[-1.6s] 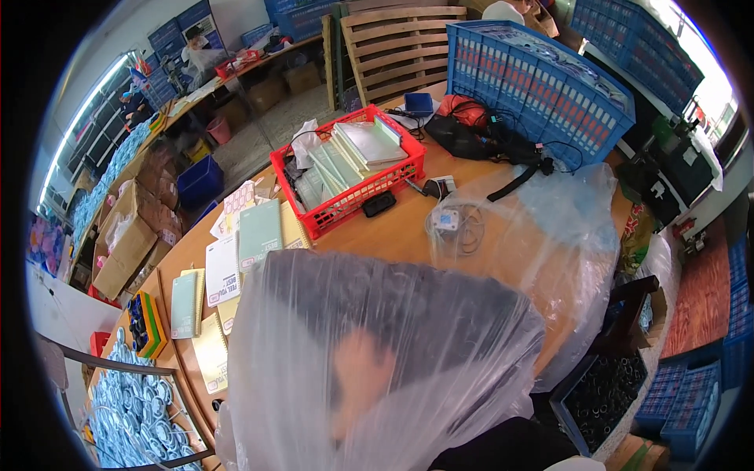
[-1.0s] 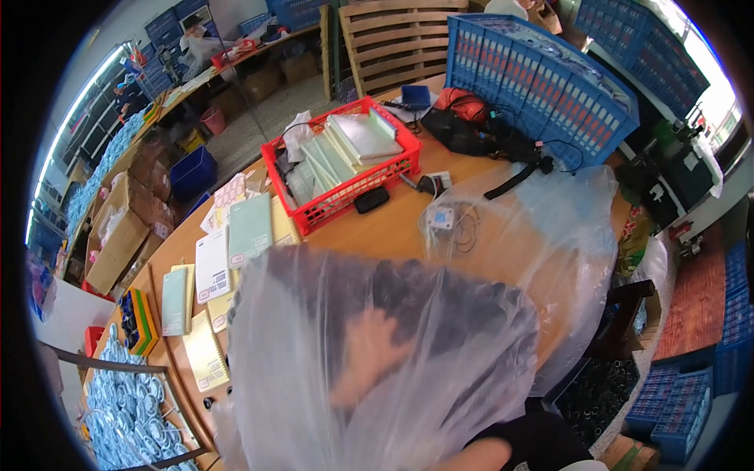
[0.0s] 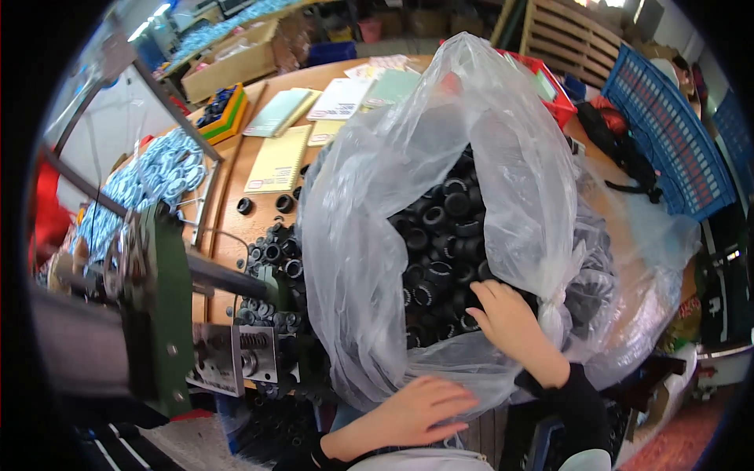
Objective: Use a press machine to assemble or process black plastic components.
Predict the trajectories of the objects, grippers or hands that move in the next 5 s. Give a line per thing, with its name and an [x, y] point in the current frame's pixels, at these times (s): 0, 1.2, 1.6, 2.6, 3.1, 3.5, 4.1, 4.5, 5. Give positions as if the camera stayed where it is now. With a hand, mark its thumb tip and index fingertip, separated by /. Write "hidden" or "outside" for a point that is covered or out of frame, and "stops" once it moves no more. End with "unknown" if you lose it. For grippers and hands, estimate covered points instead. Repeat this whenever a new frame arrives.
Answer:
clear plastic bag of black rings: [448, 241] [395, 301] stops
black plastic ring: hidden [328, 311] [330, 328] [278, 339] [254, 349] [257, 343] hidden hidden hidden
black plastic ring: hidden hidden hidden hidden [455, 258] [387, 342] [286, 331] [282, 335] [271, 339]
left hand: [455, 428]/[467, 401] [253, 357]/[228, 352] [259, 364]/[235, 357] [246, 352]/[239, 338] [265, 348]/[237, 337] [262, 344]/[240, 339] [258, 392]/[248, 389] [253, 359]/[243, 346] [242, 362]/[233, 348]
right hand: [473, 317]/[474, 295] [293, 368]/[290, 342] [286, 369]/[285, 345] [404, 363]/[404, 352] [447, 289]/[448, 265] [362, 385]/[366, 352] [259, 363]/[262, 339] [254, 364]/[261, 341] [482, 278]/[489, 264]

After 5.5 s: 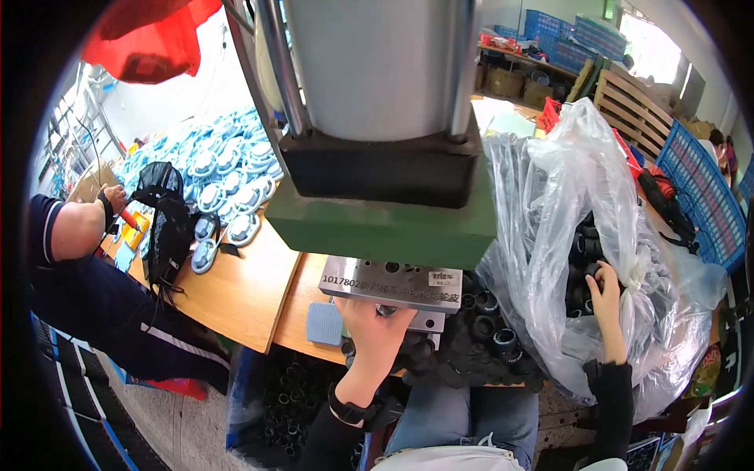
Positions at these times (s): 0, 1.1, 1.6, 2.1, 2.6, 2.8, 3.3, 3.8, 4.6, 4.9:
black plastic ring: [594, 273] [402, 315] [405, 313] [370, 331] [391, 319] [364, 317] hidden hidden hidden hidden
black plastic ring: hidden hidden hidden hidden hidden [592, 264] [411, 314] [402, 311] [378, 312] [384, 319]
black plastic ring: hidden hidden hidden hidden hidden hidden hidden hidden [573, 270] [556, 304]
left hand: [413, 300]/[388, 281] [332, 357]/[316, 344] [340, 324]/[335, 306] [364, 319]/[337, 293] [397, 305]/[369, 287] [375, 318]/[350, 300] [335, 402]/[308, 392] [343, 332]/[342, 315] [404, 298]/[373, 277] [410, 311]/[385, 297]
right hand: [586, 281]/[595, 277] [397, 321]/[410, 291] [418, 350]/[445, 306] [585, 266]/[593, 251] [592, 261]/[594, 252] [590, 273]/[596, 256] [415, 326]/[425, 301] [410, 335]/[435, 297] [566, 283]/[574, 260] [552, 324]/[568, 279]

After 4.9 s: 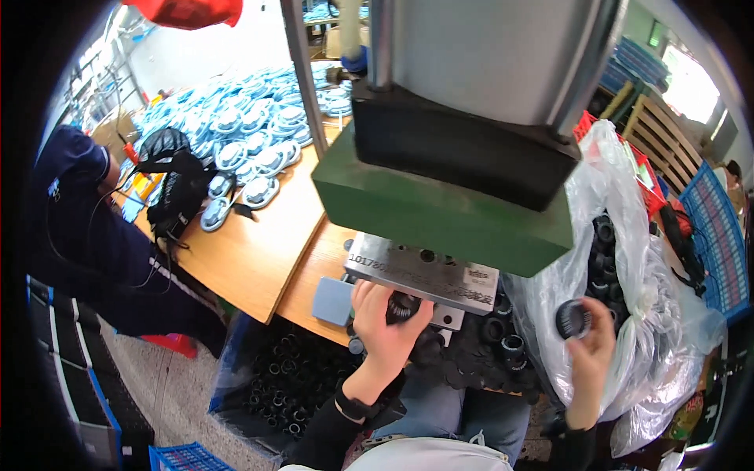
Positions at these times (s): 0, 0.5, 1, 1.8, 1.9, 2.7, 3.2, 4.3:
black plastic ring: [573, 319] [426, 308] [416, 303] [395, 303] [398, 305] hidden hidden hidden
black plastic ring: hidden hidden hidden [591, 285] [593, 285] [443, 308] [424, 300] [391, 296]
left hand: [427, 304]/[404, 286] [332, 369]/[308, 350] [346, 311]/[348, 290] [409, 297]/[389, 270] [411, 298]/[391, 271] [322, 379]/[299, 366] [349, 312]/[342, 291] [423, 288]/[401, 264]
right hand: [565, 338]/[586, 297] [415, 314]/[434, 287] [436, 344]/[470, 304] [577, 297]/[582, 292] [576, 298]/[583, 293] [433, 318]/[459, 277] [415, 301]/[427, 287] [575, 316]/[584, 303]

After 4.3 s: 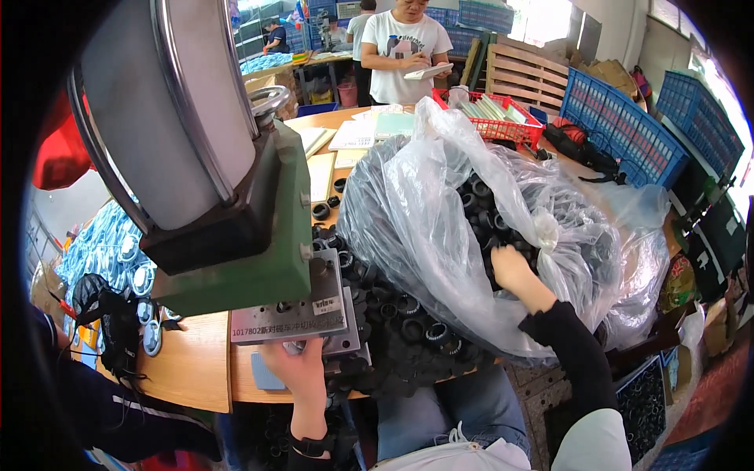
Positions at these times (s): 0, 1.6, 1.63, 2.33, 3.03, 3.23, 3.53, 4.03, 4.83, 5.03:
black plastic ring: [500, 247] [303, 350] [303, 350] [304, 344] hidden hidden hidden hidden hidden hidden
black plastic ring: hidden hidden hidden [540, 274] [347, 334] [339, 335] [328, 341] [286, 345] [281, 428] hidden
black plastic ring: hidden hidden hidden hidden hidden hidden hidden [509, 242] [376, 309] [341, 325]
left hand: [315, 328]/[289, 317] [266, 379]/[261, 367] [268, 376]/[262, 363] [311, 344]/[288, 333] [289, 407]/[267, 395] [285, 377]/[272, 359] [281, 371]/[274, 356] [304, 327]/[274, 320] [294, 421]/[257, 422] [288, 415]/[257, 411]
right hand: [495, 274]/[497, 258] [471, 283]/[477, 269] [483, 277]/[488, 264] [537, 293]/[527, 265] [317, 346]/[318, 318] [313, 350]/[316, 321] [442, 331]/[455, 293] [515, 268]/[517, 243] [383, 350]/[374, 303] [333, 351]/[321, 316]

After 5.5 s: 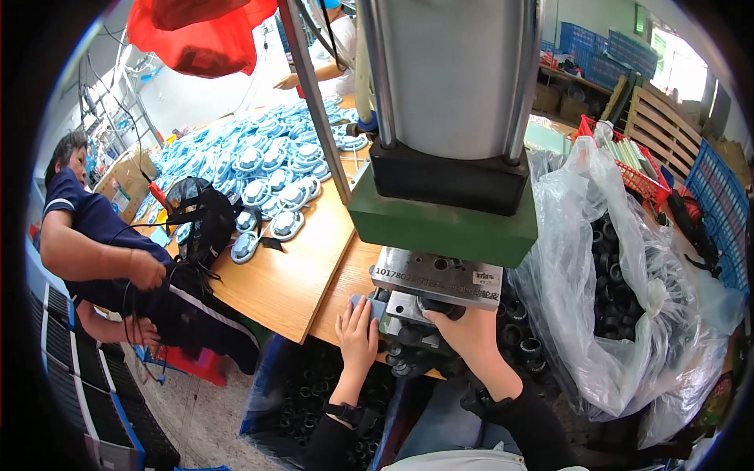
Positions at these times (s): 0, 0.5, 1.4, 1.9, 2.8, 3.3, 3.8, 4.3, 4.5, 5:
black plastic ring: [443, 307] [424, 310] [406, 328] hidden hidden hidden hidden hidden hidden hidden
black plastic ring: hidden hidden [599, 326] [598, 296] [432, 315] [418, 311] [426, 298] [363, 369] hidden hidden
black plastic ring: hidden hidden hidden hidden hidden hidden hidden [550, 315] [456, 303] [440, 302]
left hand: [375, 322]/[368, 303] [368, 322]/[363, 303] [421, 329]/[393, 315] [369, 368]/[346, 357] [365, 320]/[361, 305] [428, 310]/[406, 288] [450, 294]/[423, 276] [378, 369]/[351, 357] [346, 394]/[310, 387] [373, 324]/[370, 307]
right hand: [428, 314]/[439, 294] [599, 349]/[616, 327] [602, 341]/[608, 320] [590, 313]/[595, 289] [430, 329]/[453, 290] [606, 305]/[614, 293] [599, 331]/[606, 321] [550, 338]/[571, 296] [451, 324]/[471, 289] [431, 320]/[450, 288]

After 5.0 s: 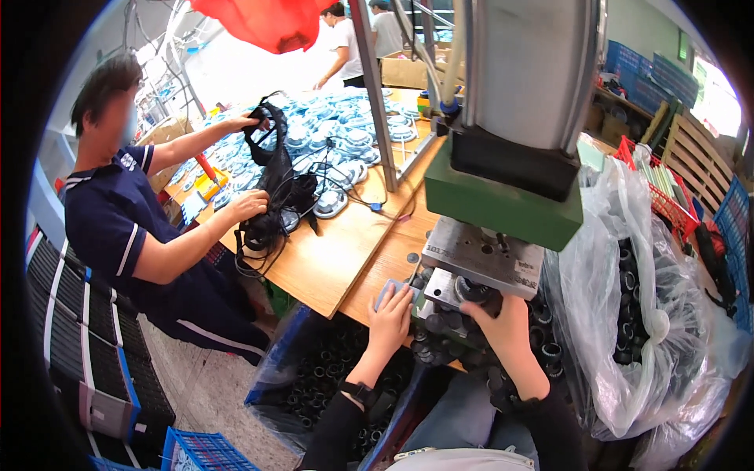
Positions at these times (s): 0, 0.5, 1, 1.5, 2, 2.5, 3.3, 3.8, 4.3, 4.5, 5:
black plastic ring: [478, 296] [478, 298] [476, 285] [472, 288] [395, 325] hidden hidden hidden hidden hidden hidden
black plastic ring: hidden hidden hidden [605, 322] [496, 309] [462, 281] [451, 263] [470, 291] [458, 292] [377, 322] hidden
black plastic ring: hidden hidden hidden hidden hidden hidden hidden [628, 338] [531, 320] [496, 308] [477, 297]
left hand: [409, 310]/[409, 293] [430, 304]/[425, 283] [496, 285]/[482, 264] [494, 286]/[477, 273] [418, 329]/[394, 315] [389, 315]/[394, 291] [468, 266]/[451, 244] [485, 287]/[468, 276] [470, 294]/[448, 275] [388, 326]/[367, 313] [389, 358]/[370, 341]
right hand: [469, 310]/[491, 283] [624, 338]/[635, 320] [629, 331]/[636, 318] [602, 337]/[611, 303] [490, 321]/[509, 291] [458, 289]/[474, 270] unknown

